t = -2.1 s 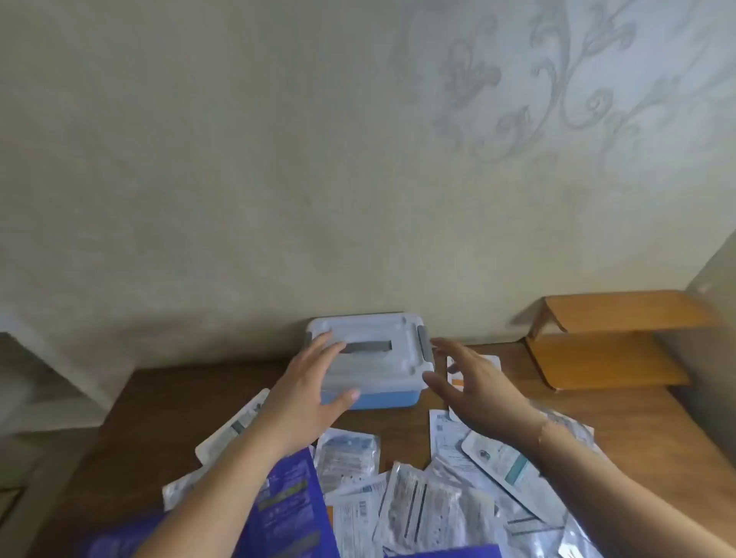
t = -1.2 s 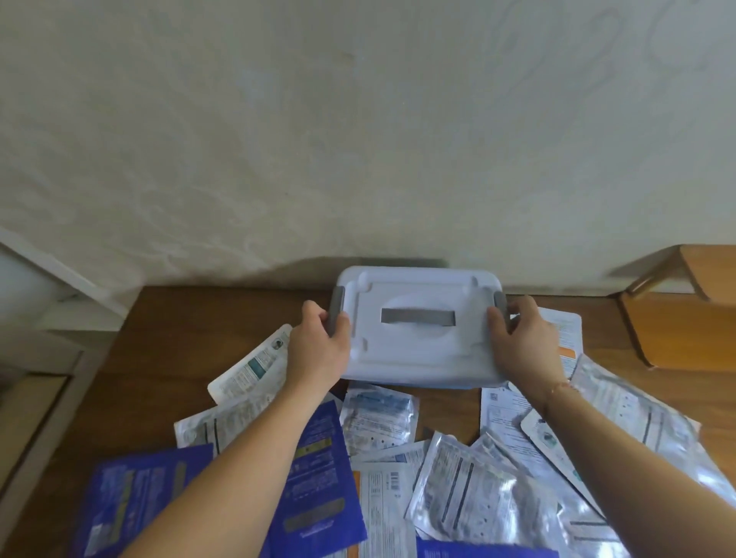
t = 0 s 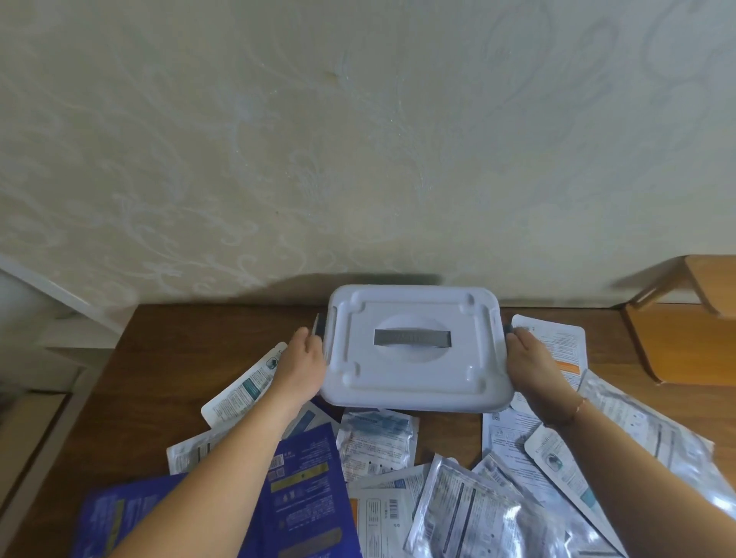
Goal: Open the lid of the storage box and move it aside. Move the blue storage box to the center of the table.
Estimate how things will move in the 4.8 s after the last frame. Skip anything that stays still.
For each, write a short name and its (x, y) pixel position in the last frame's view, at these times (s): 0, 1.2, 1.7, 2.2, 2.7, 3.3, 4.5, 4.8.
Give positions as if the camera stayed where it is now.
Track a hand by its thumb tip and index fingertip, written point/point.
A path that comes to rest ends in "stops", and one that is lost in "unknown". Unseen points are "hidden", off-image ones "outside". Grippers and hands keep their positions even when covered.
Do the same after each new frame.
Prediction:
white box lid with grey handle: (414, 343) outside outside outside outside stops
purple mask packet: (305, 495) (305, 495) (305, 495) (305, 495) (305, 495) (211, 489) (155, 487) (155, 487)
silver mask packet: (469, 512) (469, 512) (469, 512) (469, 512) (469, 512) (565, 499) (608, 478) (608, 478)
left hand: (318, 329)/(327, 346) (696, 500)/(711, 444) outside outside outside/(415, 514) outside/(326, 476) (338, 541)/(303, 445) (377, 529)/(312, 448)
right hand: (510, 336)/(493, 348) outside outside outside outside outside/(492, 514) outside/(555, 541) outside

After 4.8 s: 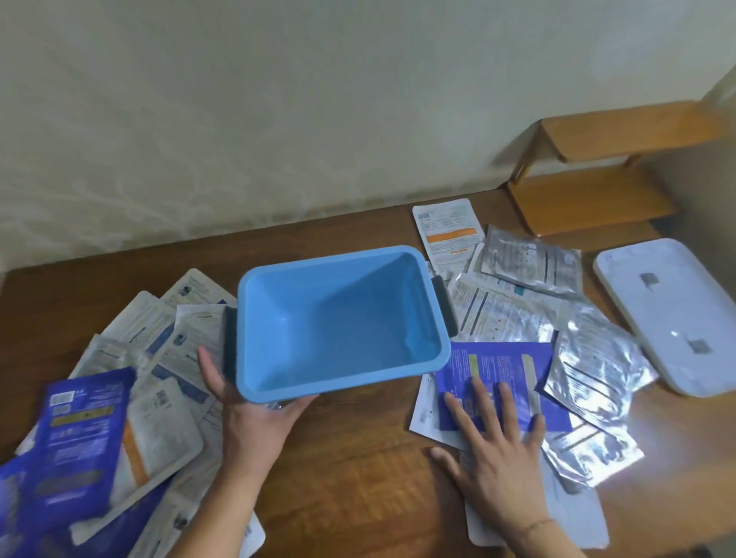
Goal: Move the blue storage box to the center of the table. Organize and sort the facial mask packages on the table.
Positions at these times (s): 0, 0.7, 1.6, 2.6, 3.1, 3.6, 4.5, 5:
purple mask packet: (500, 385) (500, 363) (434, 486) (392, 497) (384, 489) (389, 503) (382, 482) (382, 482)
purple mask packet: (81, 535) (81, 535) (81, 535) (81, 535) (81, 535) (81, 535) (81, 535) (107, 551)
large mask packet with blue stripe and picture front: (541, 506) (561, 472) stops
left hand: (315, 393)/(234, 330) (294, 429)/(214, 418) outside/(420, 515) (344, 557)/(347, 523) outside/(380, 557) outside/(406, 555) (304, 427)/(260, 384) outside/(82, 545)
right hand: (431, 451)/(448, 407) (469, 417)/(470, 382) (482, 534)/(471, 508) outside/(419, 485) (375, 478)/(378, 422) outside/(381, 486) (400, 363)/(411, 355) outside/(193, 525)

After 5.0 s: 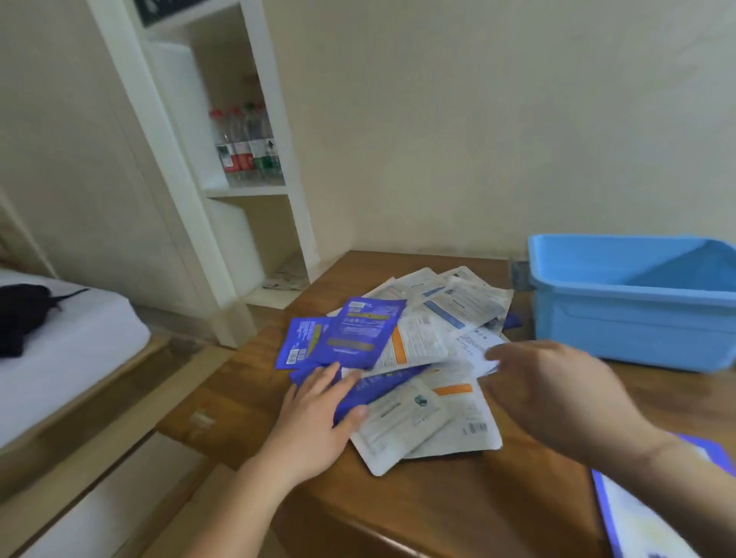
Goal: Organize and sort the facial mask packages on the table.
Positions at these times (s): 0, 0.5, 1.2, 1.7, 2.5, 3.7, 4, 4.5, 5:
purple mask packet: (358, 333) (382, 344) (531, 395) (681, 505) (729, 553) hidden hidden hidden (598, 458)
purple mask packet: (362, 387) (329, 387) (349, 352) (349, 352) (349, 352) (303, 399) (275, 440) (242, 452) (338, 446)
white mask packet with teal stripe: (398, 423) (398, 423) (398, 423) (398, 423) (398, 423) (375, 349) (384, 354) stops
left hand: (366, 401)/(360, 361) (339, 405)/(344, 370) (531, 453)/(509, 393) outside/(681, 512) outside (285, 502)/(281, 439) (211, 451)/(229, 453) (274, 500)/(280, 519) (305, 437)/(308, 415)
right hand: (474, 373)/(473, 349) (388, 373)/(375, 358) (603, 342)/(587, 341) (701, 424)/(688, 382) (700, 522)/(652, 454) (381, 384)/(394, 332) (288, 499)/(285, 425) (291, 488)/(281, 470) (388, 404)/(374, 402)

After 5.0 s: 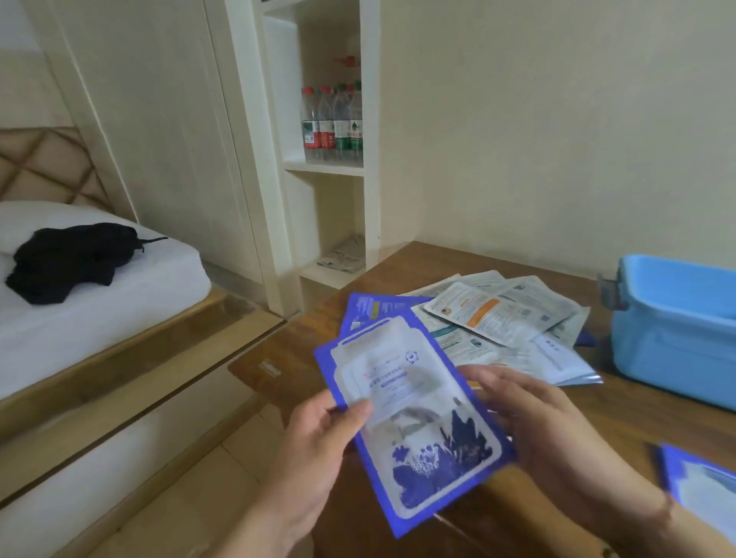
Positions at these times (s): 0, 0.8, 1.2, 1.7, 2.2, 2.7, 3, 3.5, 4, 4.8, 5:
purple mask packet: (414, 414) outside outside (734, 524) (734, 524) (734, 524) (734, 524) (734, 524) (734, 524) hidden hidden
purple mask packet: (379, 313) (379, 313) (379, 313) (386, 308) (335, 363) (342, 374) (355, 422) (399, 381) (563, 465) outside outside
white mask packet with teal stripe: (466, 343) (466, 343) (466, 343) (466, 343) (411, 353) (455, 340) (460, 347) stops
left hand: (378, 400)/(380, 382) outside outside (428, 339)/(408, 305) (332, 441)/(329, 380) (312, 430)/(316, 396) (341, 458)/(361, 451) (354, 385)/(372, 384) outside/(518, 461) outside outside
right hand: (469, 386)/(447, 382) outside outside (662, 525)/(634, 432) (358, 414)/(358, 353) (407, 358)/(406, 323) (410, 450)/(382, 389) (452, 363)/(455, 368) (590, 392)/(586, 384) outside outside/(720, 477)

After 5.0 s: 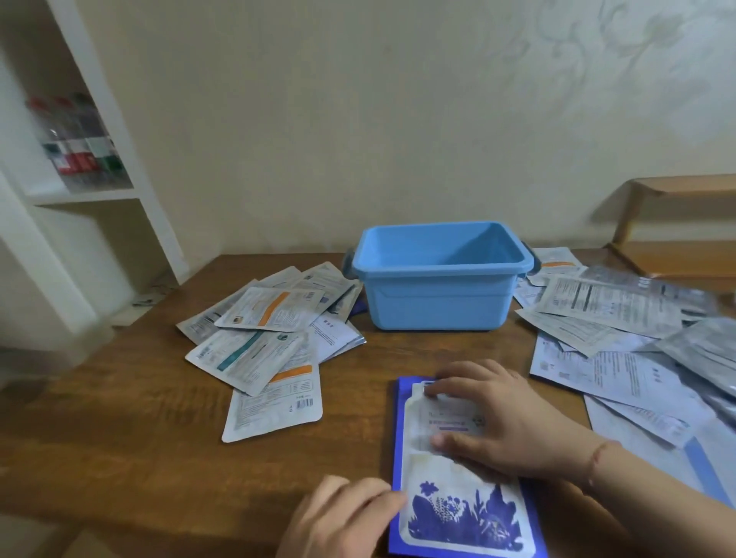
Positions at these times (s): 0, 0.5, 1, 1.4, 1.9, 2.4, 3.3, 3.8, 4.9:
purple mask packet: (462, 469) (489, 424) (489, 424) (489, 424) (489, 424) (489, 424) (489, 424) (489, 424) hidden
purple mask packet: (359, 305) (359, 305) (359, 305) (359, 305) (359, 305) (334, 301) (322, 400) (264, 499) (461, 455)
white mask packet with teal stripe: (244, 356) (244, 356) (162, 381) (71, 405) (78, 386) stops
white mask packet with orange stripe: (271, 308) (271, 308) (271, 308) (226, 333) (217, 364) (208, 394) (204, 383) (202, 376) (202, 376)
white mask packet with orange stripe: (276, 391) (276, 391) (211, 433) (143, 435) hidden hidden (125, 405) stops
white mask packet with blue stripe: hidden hidden (285, 300) (258, 331) (247, 391) (257, 374) (254, 354) (252, 343) (252, 343)
left hand: outside/(424, 532) (407, 454)/(392, 393) (268, 407)/(267, 358) (176, 386)/(170, 349) (297, 339)/(296, 306) (245, 316)/(222, 292) (301, 348)/(314, 326) outside/(249, 453) (424, 376)/(418, 349)
right hand: (430, 435)/(423, 389) (440, 415)/(430, 378) (307, 373)/(306, 335) (247, 376)/(246, 331) (271, 399)/(250, 382) (323, 338)/(325, 299) (271, 473)/(314, 417) (282, 553)/(271, 540) (532, 518)/(528, 486)

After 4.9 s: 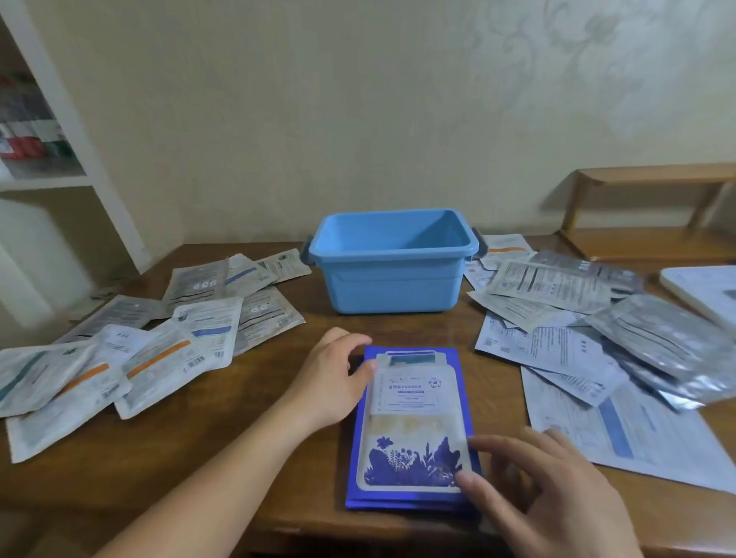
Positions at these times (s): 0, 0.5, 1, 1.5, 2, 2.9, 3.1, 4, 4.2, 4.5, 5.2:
purple mask packet: (411, 426) (409, 431) (410, 431) (366, 414) (359, 376) stops
large mask packet with blue stripe and picture front: (621, 426) (621, 426) (621, 426) (621, 426) (621, 426) (621, 426) (598, 368) (609, 446) (606, 471) (643, 432) (509, 413)
silver mask packet: (661, 331) (661, 331) (661, 331) (661, 331) (675, 321) (604, 368) (588, 316) hidden hidden hidden hidden
white mask packet with printed text: (538, 345) (538, 345) (538, 345) (538, 345) (538, 345) (481, 338) (486, 324) (499, 315) stops
left hand: (375, 354)/(371, 329) (408, 392)/(405, 346) (432, 538)/(452, 405) (382, 493)/(403, 400) (566, 491)/(578, 392) (572, 337)/(537, 302) (602, 390)/(597, 313) (606, 500)/(646, 426) (580, 543)/(659, 476) (613, 490)/(607, 391) (306, 372)/(313, 359)
right hand: (452, 468)/(456, 444) (414, 484)/(450, 426) (434, 523)/(450, 430) (398, 478)/(414, 384) (612, 364)/(635, 318) (625, 391)/(603, 319) (592, 342)/(578, 287) (694, 504)/(651, 467) outside (715, 375)/(730, 346) (487, 360)/(485, 333)

